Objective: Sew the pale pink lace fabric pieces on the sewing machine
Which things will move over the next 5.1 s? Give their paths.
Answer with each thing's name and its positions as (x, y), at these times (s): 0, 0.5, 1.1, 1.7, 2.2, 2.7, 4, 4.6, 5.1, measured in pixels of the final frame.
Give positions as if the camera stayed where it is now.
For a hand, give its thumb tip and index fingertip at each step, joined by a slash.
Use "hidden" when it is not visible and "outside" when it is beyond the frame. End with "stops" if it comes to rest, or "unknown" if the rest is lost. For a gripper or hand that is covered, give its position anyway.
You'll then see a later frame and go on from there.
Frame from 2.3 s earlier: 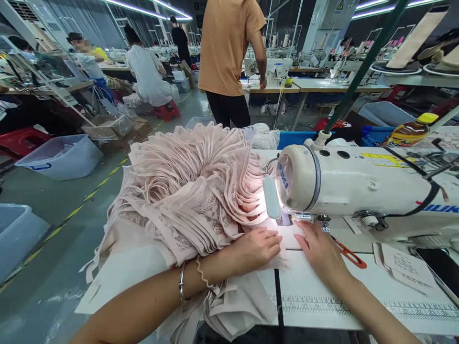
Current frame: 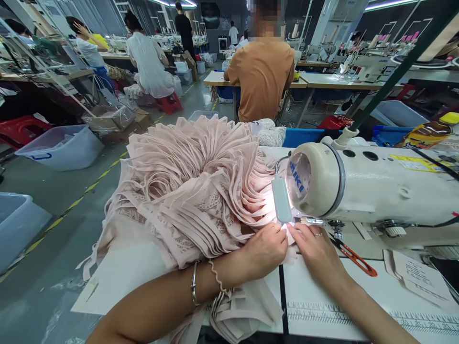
left hand: (281, 242)/(281, 246) (286, 245)/(287, 244) (287, 246)/(290, 239) (282, 242)/(292, 233) (281, 239)/(291, 231) (268, 232)/(274, 235) (278, 237)/(279, 243) (278, 235)/(276, 240) (279, 274)/(277, 239)
right hand: (303, 236)/(288, 225) (305, 235)/(287, 223) (309, 236)/(288, 221) (306, 233)/(287, 222) (306, 231)/(288, 226) (307, 233)/(287, 225) (294, 236)/(288, 236) (299, 231)/(293, 237) (298, 234)/(293, 237)

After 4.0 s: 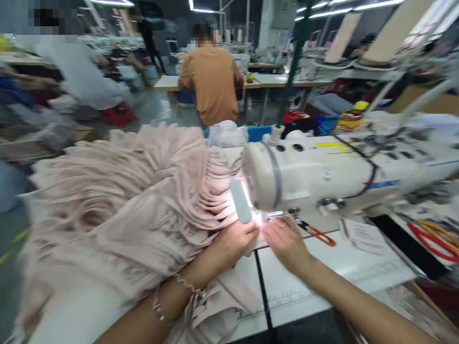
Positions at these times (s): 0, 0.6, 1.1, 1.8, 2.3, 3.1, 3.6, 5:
left hand: (250, 236)/(253, 241) (250, 234)/(250, 239) (257, 272)/(250, 238) (251, 220)/(254, 225) (253, 233)/(250, 239) (249, 230)/(250, 237) (251, 233)/(252, 237) (251, 224)/(256, 225)
right hand: (264, 230)/(260, 232) (267, 224)/(264, 232) (267, 227)/(263, 232) (267, 227)/(265, 231) (266, 227)/(264, 230) (272, 229)/(262, 230) stops

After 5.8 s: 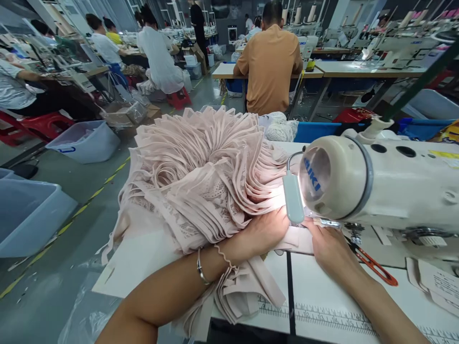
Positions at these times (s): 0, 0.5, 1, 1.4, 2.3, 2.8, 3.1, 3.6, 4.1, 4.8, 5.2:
pale pink lace fabric piece: hidden hidden hidden hidden hidden hidden (266, 233) (291, 235) (277, 223) (286, 235) (280, 222)
left hand: (285, 220)/(290, 221) (282, 216)/(286, 221) (289, 218)/(287, 221) (287, 219)/(288, 217) (291, 217)/(290, 215) (288, 216)/(290, 214) (289, 274)/(282, 274) (277, 248)/(292, 241) (277, 238)/(276, 240) (302, 259)/(308, 245) (288, 237)/(294, 228)
right hand: (320, 234)/(299, 220) (320, 228)/(306, 225) (324, 230)/(305, 222) (319, 235)/(299, 219) (318, 234)/(297, 216) (307, 227)/(297, 218) (296, 244)/(289, 242) (321, 242)/(318, 249) unknown

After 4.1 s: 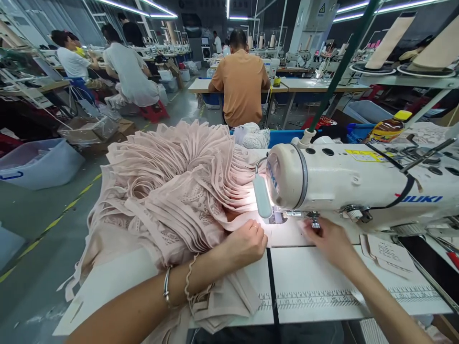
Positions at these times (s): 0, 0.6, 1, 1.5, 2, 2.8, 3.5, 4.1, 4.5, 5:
pale pink lace fabric piece: (257, 224) (266, 234) (260, 222) (260, 226) (259, 224) (264, 223) (279, 233) (279, 234) (279, 233) (279, 230)
left hand: (257, 238)/(257, 240) (280, 253)/(285, 240) (267, 235)/(272, 226) (271, 246)/(279, 232) (274, 240)/(277, 235) (275, 241)/(281, 231) (274, 236)/(276, 231) (272, 232)/(277, 225) (272, 234)/(277, 229) (273, 238)/(277, 235)

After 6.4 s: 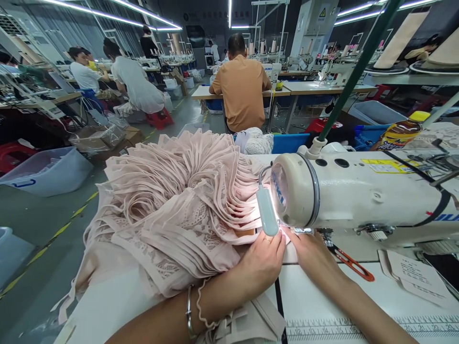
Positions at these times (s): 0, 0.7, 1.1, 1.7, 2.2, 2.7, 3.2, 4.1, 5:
pale pink lace fabric piece: (288, 247) (281, 250) stops
left hand: (275, 247)/(283, 239) (269, 233)/(275, 239) (279, 231)/(277, 235) (274, 244)/(272, 252) (273, 241)/(272, 248) (269, 242)/(273, 249) (263, 243)/(275, 246) (271, 237)/(272, 239) (274, 227)/(271, 232)
right hand: (302, 240)/(285, 236) (301, 242)/(282, 235) (295, 241)/(286, 237) (291, 239)/(287, 245) (296, 244)/(286, 244) (300, 247)/(283, 248) (299, 246)/(283, 247) (303, 244)/(280, 231) (302, 239)/(285, 234)

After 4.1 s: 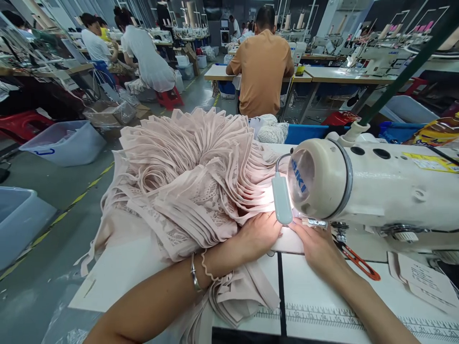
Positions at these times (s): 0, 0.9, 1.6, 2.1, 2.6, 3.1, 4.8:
left hand: (278, 227)/(278, 229) (282, 217)/(279, 221) (278, 217)/(278, 224) (278, 217)/(277, 222) unknown
right hand: (309, 237)/(287, 222) (309, 233)/(291, 226) (311, 236)/(289, 222) (310, 235)/(289, 221) (306, 235)/(288, 220) (300, 227)/(289, 219) (344, 214)/(341, 215)

